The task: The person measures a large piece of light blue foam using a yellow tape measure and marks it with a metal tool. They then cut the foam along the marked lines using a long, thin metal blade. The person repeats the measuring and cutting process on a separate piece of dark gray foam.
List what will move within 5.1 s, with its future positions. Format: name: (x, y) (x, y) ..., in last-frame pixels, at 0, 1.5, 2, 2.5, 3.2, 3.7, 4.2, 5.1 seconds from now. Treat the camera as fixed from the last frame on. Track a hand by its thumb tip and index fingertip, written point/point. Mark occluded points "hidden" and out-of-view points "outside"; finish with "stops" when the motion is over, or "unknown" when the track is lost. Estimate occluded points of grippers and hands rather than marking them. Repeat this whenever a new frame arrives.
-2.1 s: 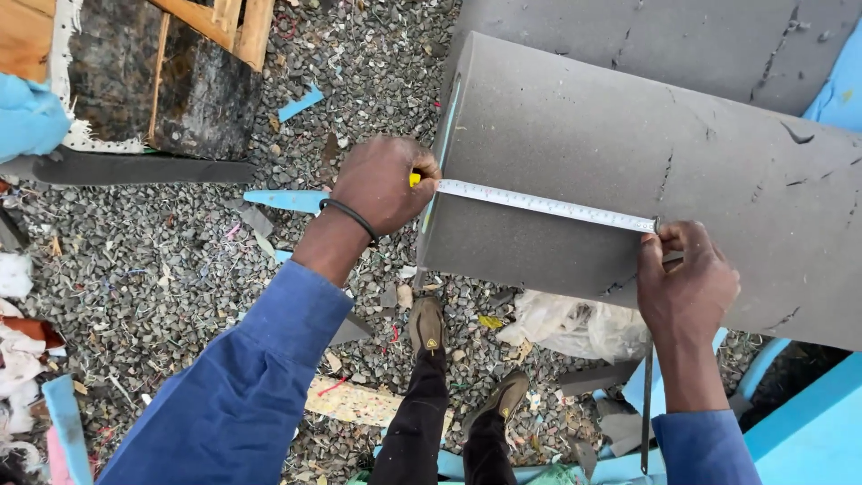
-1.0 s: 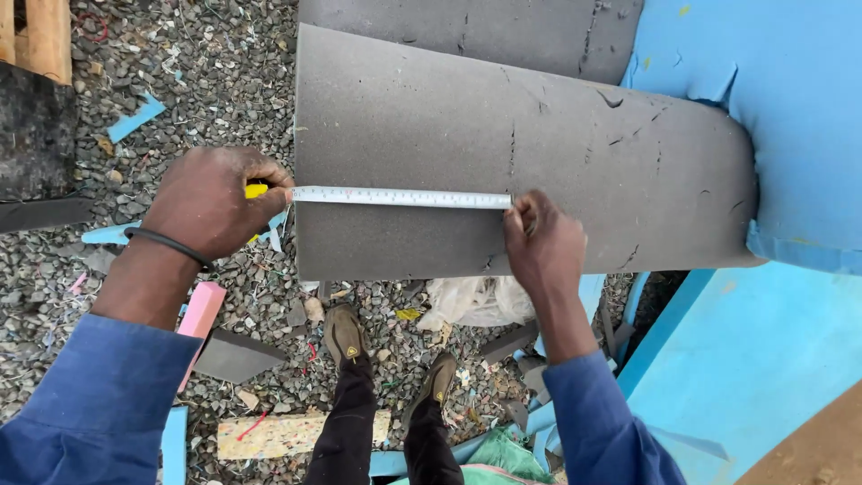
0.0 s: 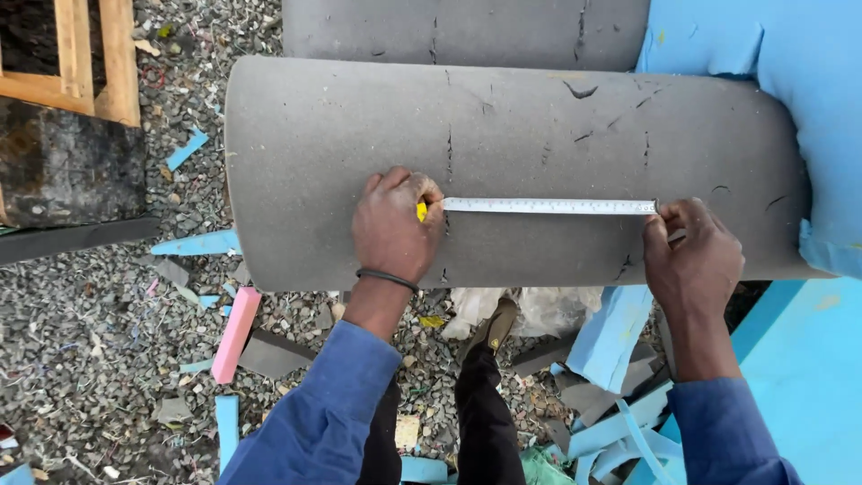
yellow tape measure: (422, 212) (419, 211) (417, 213) (373, 173) (337, 70) (353, 94) (358, 96) (362, 93)
long thin metal blade: hidden hidden hidden hidden outside (750, 64) outside (488, 8)
left hand: (425, 209)/(433, 208) (445, 208)/(443, 202) (443, 204)/(442, 200) (405, 151)/(401, 164) outside/(347, 41) (388, 67)/(348, 57) (385, 76)/(354, 61) (387, 71)/(356, 60)
right hand: (654, 215)/(659, 217) (639, 238)/(650, 240) (660, 185)/(669, 189) (657, 144)/(660, 152) outside (648, 67)/(614, 129) outside (449, 18)/(448, 37)

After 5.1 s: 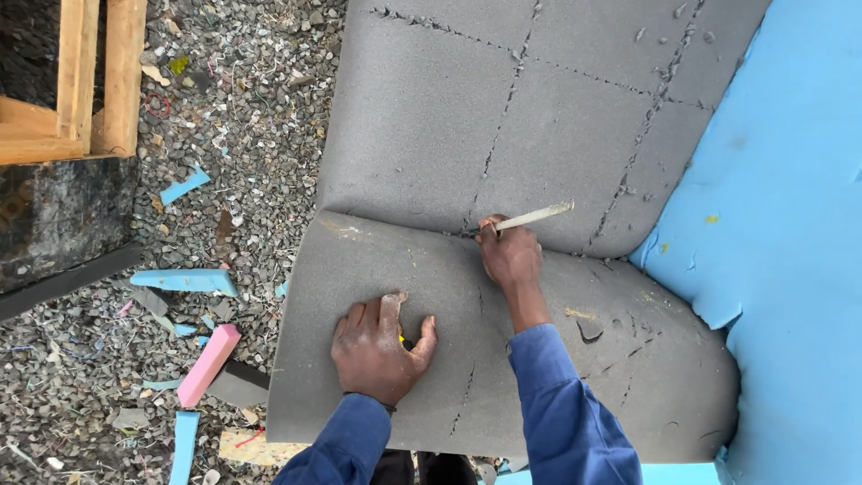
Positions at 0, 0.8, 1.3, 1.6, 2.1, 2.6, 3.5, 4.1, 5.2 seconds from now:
long thin metal blade: (523, 220) (568, 245) (586, 276) (563, 273) (591, 337) (558, 410) (517, 455) (496, 463) outside
right hand: (486, 222)/(481, 225) (511, 245)/(502, 244) (517, 274)/(507, 270) (504, 266)/(496, 265) (517, 306)/(508, 284) (506, 345)/(499, 326) (484, 380)/(482, 349) (475, 404)/(478, 380) outside/(478, 465)

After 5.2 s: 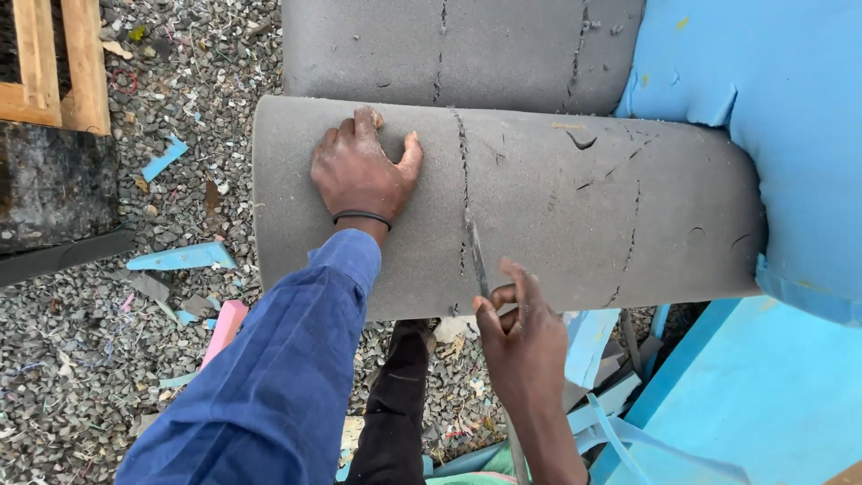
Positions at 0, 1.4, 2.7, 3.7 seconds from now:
long thin metal blade: (493, 337) (474, 364) (465, 348) (662, 327)
left hand: (410, 136)/(377, 123) (412, 137)/(375, 127) (408, 135)/(374, 130) (391, 131)/(375, 128)
right hand: (480, 304)/(502, 264) (475, 357)/(478, 358) (467, 363)/(470, 364) (661, 289)/(670, 283)

